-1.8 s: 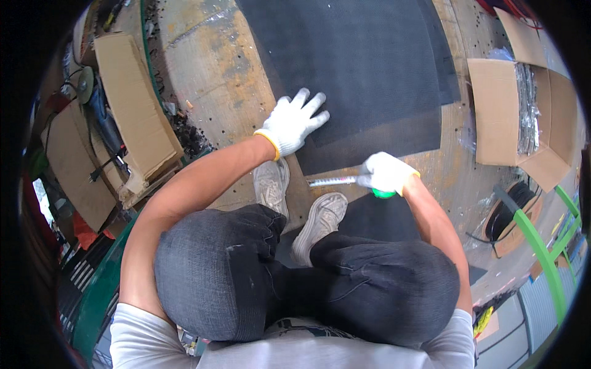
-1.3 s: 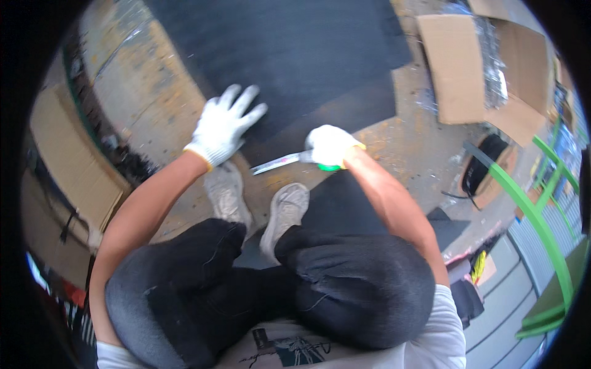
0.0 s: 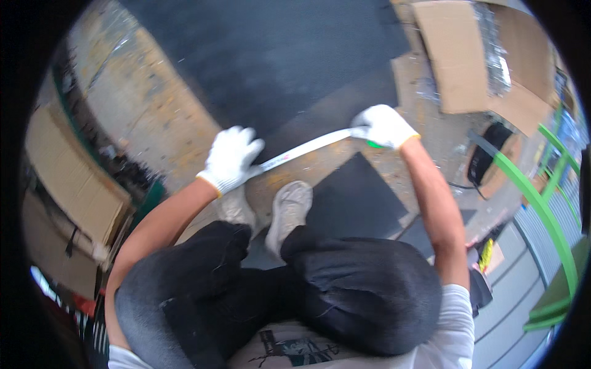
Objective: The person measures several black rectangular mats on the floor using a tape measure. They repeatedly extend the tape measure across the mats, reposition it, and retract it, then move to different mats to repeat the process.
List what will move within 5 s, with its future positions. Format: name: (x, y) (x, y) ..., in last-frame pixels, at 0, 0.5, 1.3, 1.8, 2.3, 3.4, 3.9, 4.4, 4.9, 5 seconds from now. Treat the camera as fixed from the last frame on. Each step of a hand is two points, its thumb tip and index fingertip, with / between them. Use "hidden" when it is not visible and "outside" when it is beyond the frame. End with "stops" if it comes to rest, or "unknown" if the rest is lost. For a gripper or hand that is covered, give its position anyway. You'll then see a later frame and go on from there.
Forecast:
green tape measure: (374, 140) (377, 140) (378, 137) (417, 115) (412, 115) (329, 175) (322, 170) (327, 162) (328, 157) (327, 157)
left hand: (255, 168)/(257, 145) (257, 175)/(256, 144) (255, 170)/(256, 142) (251, 170)/(255, 142) (251, 170)/(253, 144) (255, 151)/(252, 139) (256, 153)/(253, 140) (259, 152)/(254, 143) (259, 147)/(255, 140) (259, 147)/(254, 140)
right hand: (350, 131)/(357, 129) (353, 131)/(361, 128) (355, 131)/(364, 126) (402, 99)/(413, 100) (400, 100)/(411, 99) (323, 153)/(325, 153) (328, 144)/(322, 144) (322, 133)/(324, 154) (323, 128)/(325, 148) (322, 128)/(325, 149)

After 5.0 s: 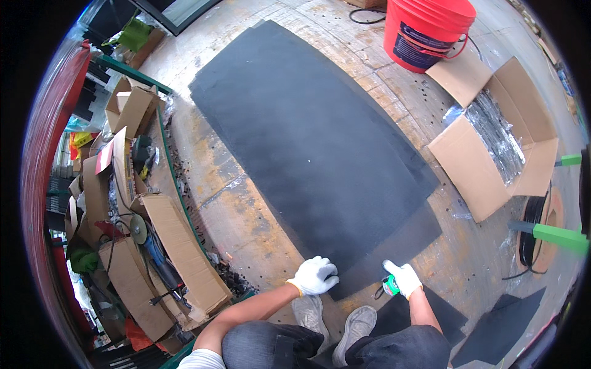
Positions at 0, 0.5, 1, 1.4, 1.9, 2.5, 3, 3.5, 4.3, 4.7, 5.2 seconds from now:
green tape measure: (391, 285) (387, 285) (387, 284) (391, 289) (370, 304) (431, 331) (399, 253) (396, 199) (430, 232) (441, 256) (441, 258)
left hand: (336, 279)/(333, 274) (333, 278)/(330, 274) (332, 277)/(328, 274) (334, 278)/(332, 274) (362, 296)/(366, 284) (227, 143)/(238, 145) (324, 229)/(302, 187) (325, 229)/(303, 187) (313, 225)/(296, 182) unknown
right hand: (385, 263)/(389, 279) (381, 264)/(390, 283) (380, 263)/(389, 283) (382, 272)/(392, 288) (351, 289)/(357, 272) (415, 326)/(414, 326) (396, 229)/(391, 234) (390, 176)/(391, 186) (425, 212)/(424, 222) (437, 238)/(443, 252) (436, 239)/(443, 251)

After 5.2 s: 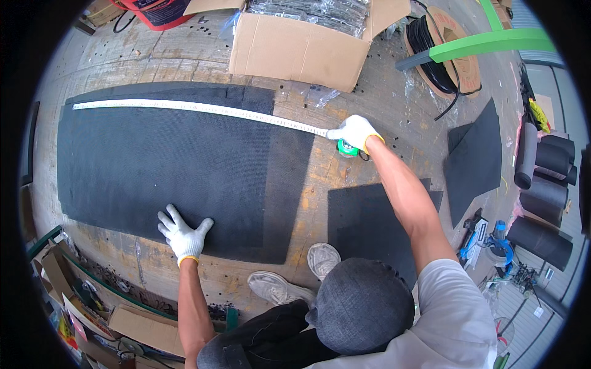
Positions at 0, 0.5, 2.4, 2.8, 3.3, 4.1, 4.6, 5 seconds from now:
green tape measure: (348, 148) (347, 150) (417, 236) (431, 198) (471, 215) (448, 205) (488, 238) (478, 234)
black mesh mat: hidden hidden (490, 178) (488, 173) (515, 180) (497, 192) (523, 190) (521, 188)
right hand: (327, 137)/(346, 140) (326, 140)/(345, 142) (423, 220)/(421, 217) (446, 192)/(440, 193) (476, 208)/(477, 210) (457, 191)/(455, 193) (497, 224)/(494, 216) (486, 222)/(483, 220)

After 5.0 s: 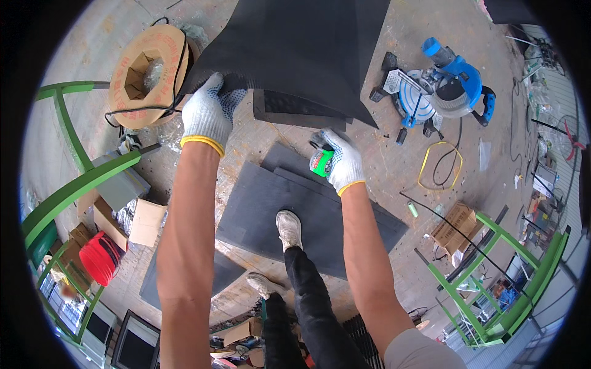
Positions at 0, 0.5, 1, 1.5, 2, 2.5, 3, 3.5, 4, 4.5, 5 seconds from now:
green tape measure: (322, 161) (356, 183) (370, 211) (544, 312) hidden outside (233, 244) (197, 215) (184, 250) (185, 334) outside
black mesh mat: (295, 51) (283, 74) (298, 121) (429, 228) hidden (182, 352) (211, 254) (214, 248) (211, 261) (186, 299) (137, 364)
left hand: (217, 73)/(223, 69) (180, 127)/(189, 116) (266, 188)/(280, 191) (255, 336)/(322, 311) (251, 362)/(251, 357) outside/(210, 367) (257, 284)/(263, 278) (245, 264)/(256, 260) (251, 310)/(256, 303) (219, 359)/(221, 355) outside
right hand: (328, 131)/(324, 131) (348, 156)/(353, 147) (380, 165)/(360, 165) unknown

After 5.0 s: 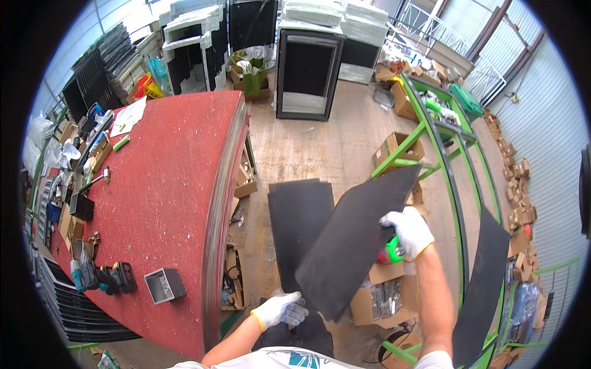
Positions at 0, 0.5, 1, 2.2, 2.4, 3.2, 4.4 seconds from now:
green tape measure: (392, 250) (431, 129) (354, 58) (333, 121) (330, 108) (293, 122) (303, 156)
black mesh mat: (356, 235) (387, 169) (345, 108) (251, 141) stops
left hand: (297, 292)/(304, 302) (257, 249)/(253, 255) (276, 252)/(273, 258) (362, 183)/(366, 187) (363, 178)/(367, 181) (346, 166)/(346, 166) (353, 178)/(356, 180)
right hand: (387, 219)/(382, 224) (412, 108)/(408, 111) (335, 51)/(331, 54) (320, 122)/(321, 126) (317, 112)/(320, 118) (294, 132)/(293, 137) (306, 160)/(308, 163)

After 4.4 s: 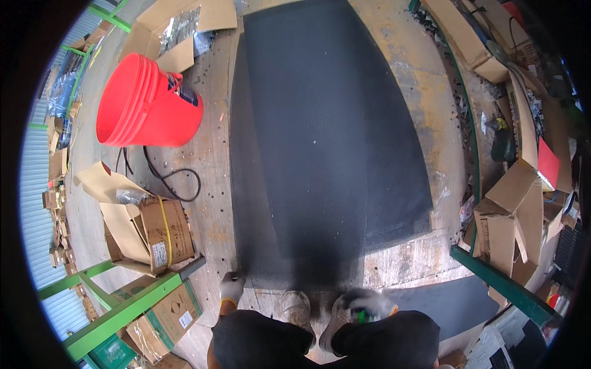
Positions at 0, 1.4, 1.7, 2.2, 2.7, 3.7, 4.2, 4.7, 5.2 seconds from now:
green tape measure: (362, 315) (383, 299) (368, 298) (395, 289) (391, 293) (372, 355) (345, 317) stops
left hand: (239, 274)/(233, 271) (230, 269)/(231, 268) (241, 282)/(238, 277) (236, 282)/(232, 273) (233, 283)/(233, 279) (336, 93)/(336, 105) (329, 206)/(330, 176) (322, 193)/(324, 163) (321, 193)/(323, 166)
right hand: (353, 309)/(346, 301) (361, 289)/(365, 292) (348, 289)/(353, 289) (373, 280)/(382, 279) (371, 285)/(380, 283) (357, 340)/(356, 340) (349, 305)/(346, 307) (345, 301)/(341, 302) (346, 302)/(343, 301)

